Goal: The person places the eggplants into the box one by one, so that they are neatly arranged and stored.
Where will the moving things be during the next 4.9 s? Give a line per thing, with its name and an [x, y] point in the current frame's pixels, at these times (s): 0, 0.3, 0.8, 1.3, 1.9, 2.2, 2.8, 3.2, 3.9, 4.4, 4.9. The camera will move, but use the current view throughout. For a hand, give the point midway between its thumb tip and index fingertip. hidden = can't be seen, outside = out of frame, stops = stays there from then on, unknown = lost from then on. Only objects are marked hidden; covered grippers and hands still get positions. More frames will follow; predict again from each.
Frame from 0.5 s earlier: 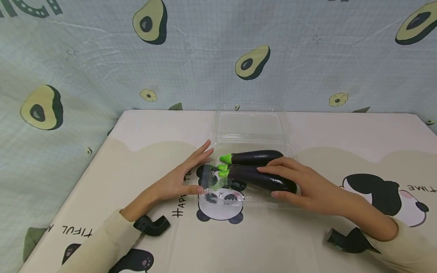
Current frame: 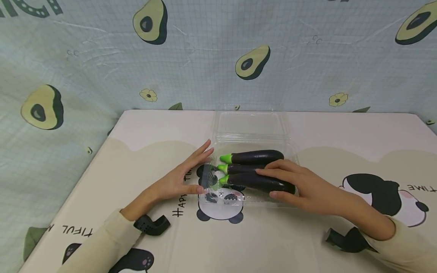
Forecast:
dark purple eggplant with green stem: [258, 181] [257, 182] [255, 185] [253, 185] [253, 185] [252, 188] [252, 193] stops
left hand: [206, 169] [207, 170] [207, 169] [207, 169] [207, 170] [207, 169] [207, 169] [207, 170] [199, 136] [201, 120] [208, 122]
right hand: [262, 184] [261, 183] [259, 182] [258, 183] [258, 184] [259, 184] [259, 184] [262, 181] [291, 136] [295, 123] [290, 123]

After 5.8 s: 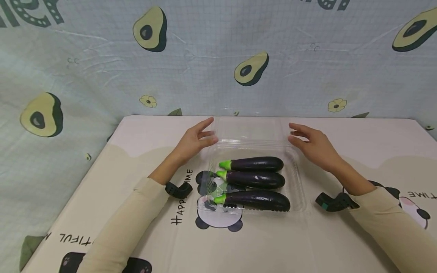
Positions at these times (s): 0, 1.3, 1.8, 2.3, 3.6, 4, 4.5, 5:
clear plastic box with hinged lid: [251, 152] [253, 145] [252, 144] [253, 142] [252, 142] [253, 148] [252, 153] [252, 160]
left hand: [213, 129] [208, 121] [208, 118] [206, 117] [199, 119] [195, 126] [190, 135] [191, 148]
right hand: [286, 131] [298, 118] [297, 119] [297, 118] [306, 120] [311, 127] [313, 137] [317, 153]

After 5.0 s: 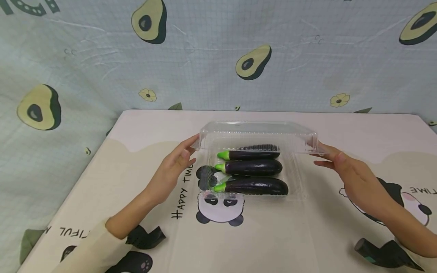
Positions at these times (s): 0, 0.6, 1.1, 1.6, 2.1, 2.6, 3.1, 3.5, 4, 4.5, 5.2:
left hand: [191, 143] [193, 153] [196, 163] [197, 165] [199, 169] [201, 171] stops
right hand: [320, 149] [315, 163] [310, 171] [307, 174] [306, 176] [305, 177] [304, 178] stops

